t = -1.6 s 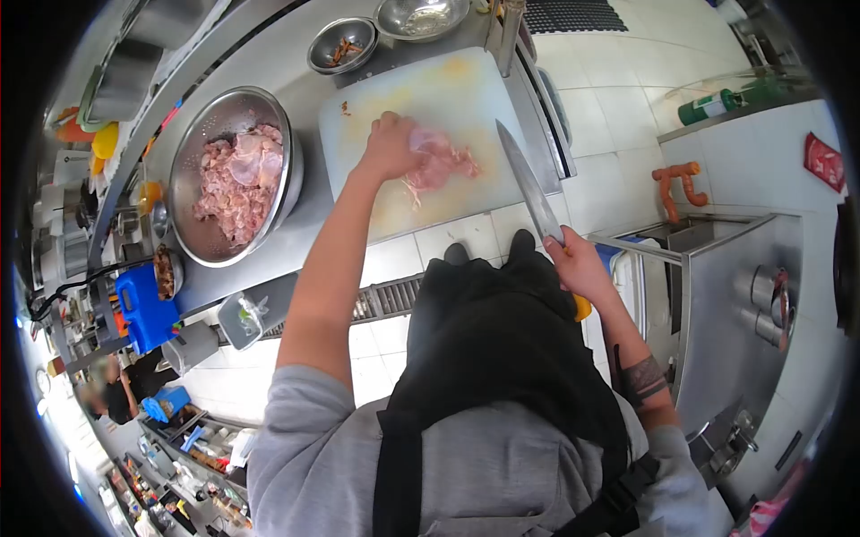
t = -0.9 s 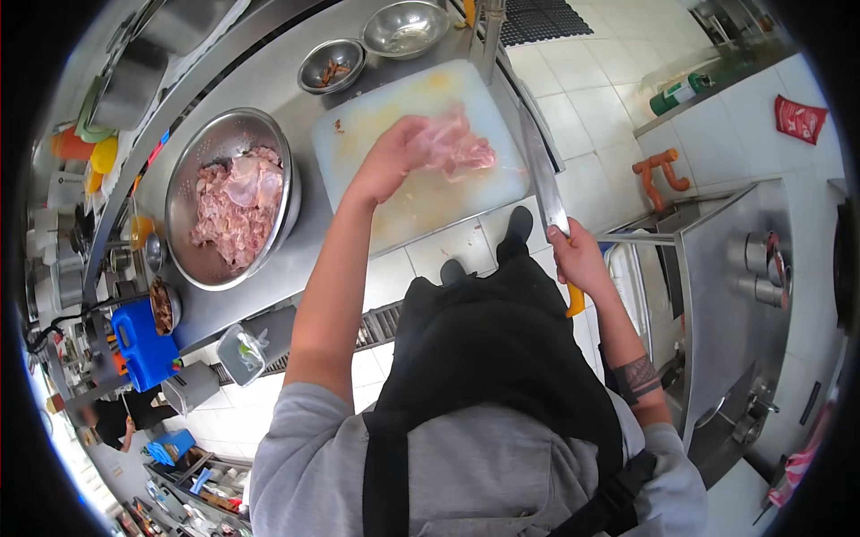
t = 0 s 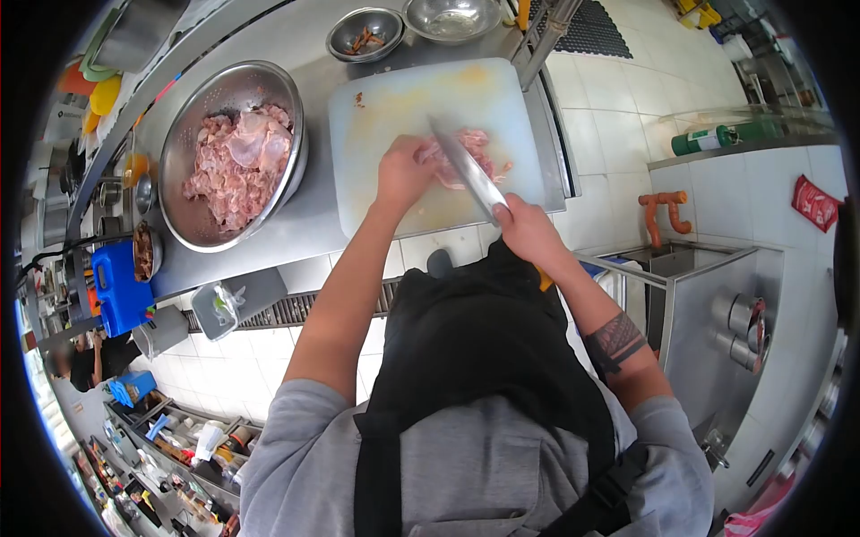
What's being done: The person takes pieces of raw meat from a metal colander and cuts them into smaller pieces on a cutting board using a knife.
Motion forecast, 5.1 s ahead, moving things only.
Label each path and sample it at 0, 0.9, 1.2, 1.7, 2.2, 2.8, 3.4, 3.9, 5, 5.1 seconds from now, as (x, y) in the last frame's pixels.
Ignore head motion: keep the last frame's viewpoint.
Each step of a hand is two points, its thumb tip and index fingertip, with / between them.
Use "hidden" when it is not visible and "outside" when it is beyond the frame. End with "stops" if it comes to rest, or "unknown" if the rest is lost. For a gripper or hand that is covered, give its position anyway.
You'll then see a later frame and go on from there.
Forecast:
large knife with yellow handle: (486, 196) (525, 229) (480, 207) (431, 180) (547, 234) (580, 230) (555, 227) (508, 218) (524, 234) (528, 234)
large piece of raw meat: (454, 157) (441, 169) (440, 169) (442, 168) (445, 171) (413, 135) (462, 147) (462, 163) (419, 165) (403, 165)
left hand: (430, 162)/(424, 146) (425, 161)/(412, 151) (416, 162)/(404, 159) (405, 166)/(398, 156) (420, 172)/(419, 160) (418, 125)/(417, 109) (476, 167)/(476, 154) (448, 167)/(443, 145) (411, 157)/(407, 145) (392, 159)/(390, 149)
right hand: (499, 209)/(506, 211) (541, 244)/(552, 247) (491, 220)/(500, 226) (454, 200)/(455, 190) (560, 255)/(572, 260) (586, 252)/(589, 264) (563, 245)/(571, 258) (521, 238)/(527, 232) (549, 269)/(550, 260) (552, 263)/(556, 256)

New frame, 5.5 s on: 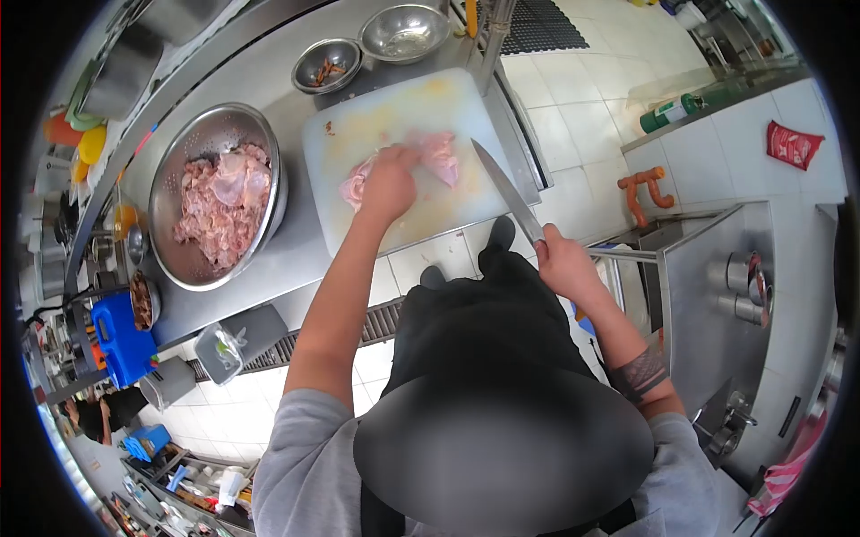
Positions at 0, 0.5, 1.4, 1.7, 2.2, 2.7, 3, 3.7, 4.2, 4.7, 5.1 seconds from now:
large knife with yellow handle: (525, 220) (541, 224) (522, 228) (527, 222) (504, 229) (497, 219) (464, 182) (470, 197) (476, 190) (445, 174) (466, 183)
medium portion of raw meat: (437, 156) (406, 138) (452, 179) (445, 165) (440, 180) (442, 178) (441, 176) (439, 183) (435, 180) (436, 185) (429, 183)
left hand: (412, 176)/(419, 156) (386, 118)/(405, 116) (443, 174)/(446, 161) (451, 155)/(448, 162) (433, 177)/(423, 179) (448, 180)/(447, 165) (449, 179)/(446, 167) (446, 183)/(444, 172) (439, 187)/(432, 176) (440, 187)/(437, 175) (430, 190)/(422, 179)
right hand: (539, 244)/(549, 242) (551, 248)/(560, 247) (533, 248)/(542, 246) (537, 243)/(546, 244) (517, 249)/(526, 248) (519, 250)/(520, 244) (482, 207)/(480, 201) (491, 224)/(491, 217) (500, 216)/(499, 205) (464, 205)/(462, 194) (485, 204)/(488, 196)

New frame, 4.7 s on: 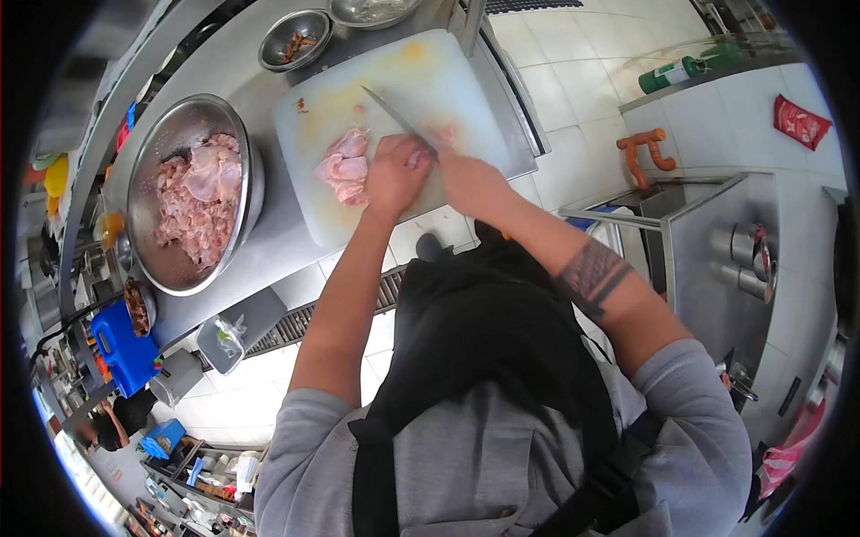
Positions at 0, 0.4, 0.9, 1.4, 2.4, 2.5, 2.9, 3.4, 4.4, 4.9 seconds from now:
large knife with yellow handle: (430, 145) (453, 154) (448, 183) (472, 189) (481, 198) (485, 185) (473, 198) (452, 185) (478, 193) (493, 189)
medium portion of raw meat: (421, 157) (413, 156) (412, 162) (408, 163) (419, 165) (414, 164) (421, 169) (412, 165) (399, 171) (416, 163)
left hand: (425, 159)/(421, 146) (414, 164)/(404, 152) (417, 161)/(409, 149) (412, 174)/(395, 158) (409, 175)/(406, 160) (399, 173)/(394, 159) (410, 157)/(407, 143) (395, 161)/(394, 149) (392, 168)/(387, 165) (389, 149)/(383, 138)
right hand: (452, 178)/(450, 166) (475, 177)/(478, 167) (474, 212)/(474, 202) (497, 214)/(499, 203) (500, 218)/(508, 213) (502, 212)/(511, 207) (496, 224)/(501, 217) (481, 215)/(478, 202) (499, 215)/(507, 210) (510, 213)/(520, 213)

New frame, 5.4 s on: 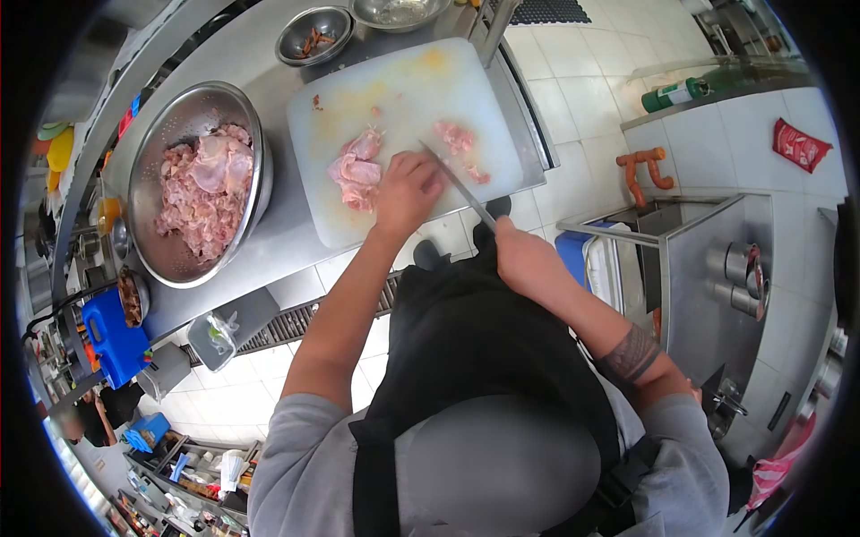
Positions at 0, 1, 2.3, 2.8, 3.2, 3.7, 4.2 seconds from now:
large knife with yellow handle: (484, 213) (484, 210) (481, 171) (477, 188) (490, 192) (482, 207) (431, 157)
medium portion of raw meat: (433, 180) (426, 170) (413, 166) (406, 168) (416, 166) stops
left hand: (436, 181)/(434, 168) (427, 170)/(424, 158) (410, 170)/(405, 158) (404, 170)/(399, 160) (423, 168)/(408, 156) (416, 176)/(410, 157) (423, 173)/(420, 152)
right hand: (509, 249)/(510, 241) (511, 242)/(511, 231) (499, 204)/(505, 196) (500, 219)/(502, 210) (503, 214)/(511, 211) (503, 232)/(510, 229) (457, 182)/(455, 171)

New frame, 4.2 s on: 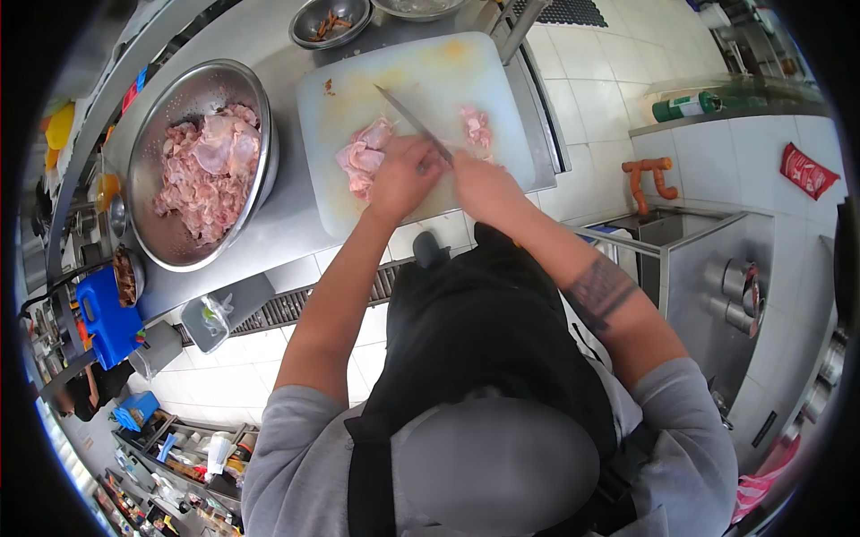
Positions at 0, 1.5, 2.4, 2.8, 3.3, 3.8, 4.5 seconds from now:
large knife with yellow handle: (443, 152) (490, 206) (468, 196) (485, 201) (474, 178) (491, 198) (467, 176)
medium portion of raw meat: (433, 161) (423, 162) (470, 140) stops
left hand: (435, 167)/(433, 146) (423, 177)/(415, 162) (420, 160)/(413, 146) (432, 154)/(423, 144) (432, 144)/(426, 130) (427, 141)/(424, 134) (449, 166)/(448, 155)
right hand: (468, 179)/(467, 167) (509, 227)/(515, 220) (492, 225)/(495, 216) (505, 228)/(509, 220) (495, 208)/(495, 200) (515, 235)/(511, 217) (489, 208)/(488, 196)

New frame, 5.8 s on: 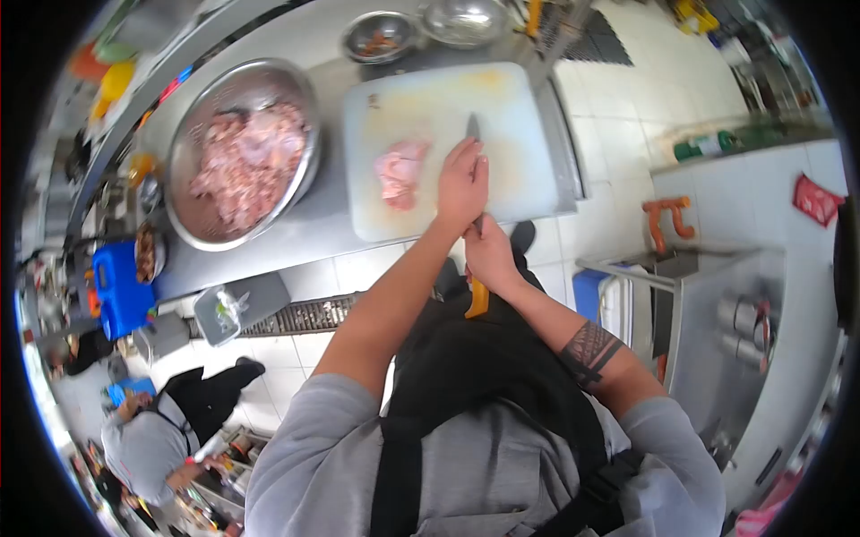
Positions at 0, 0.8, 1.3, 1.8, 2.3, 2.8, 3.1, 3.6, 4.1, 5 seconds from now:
large knife with yellow handle: (477, 215) (532, 212) (580, 235) (562, 236) (527, 198) (536, 223) (552, 240) (575, 228) (529, 235) (495, 173)
large piece of raw meat: (400, 172) (399, 170) (428, 158) (473, 163) (473, 162) (463, 167) (411, 169) stops
small piece of raw meat: hidden hidden hidden hidden hidden (502, 151) (502, 151) (508, 161) (471, 182) (485, 171)
left hand: (493, 162)/(483, 143) (393, 165)/(375, 151) (419, 145)/(422, 140) (470, 193)/(477, 185) (462, 178)/(455, 165) (456, 177)/(451, 166) (404, 172)/(401, 158) (509, 164)/(491, 158) (461, 180)/(458, 167) (485, 183)/(487, 175)
right hand: (467, 222)/(467, 226) (522, 234)/(524, 234) (571, 256)/(573, 264) (559, 260)/(563, 267) (541, 226)/(547, 223) (558, 256)/(558, 248) (567, 269)/(576, 268) (577, 251)/(587, 255) (539, 257)/(548, 259) (516, 200)/(516, 195)

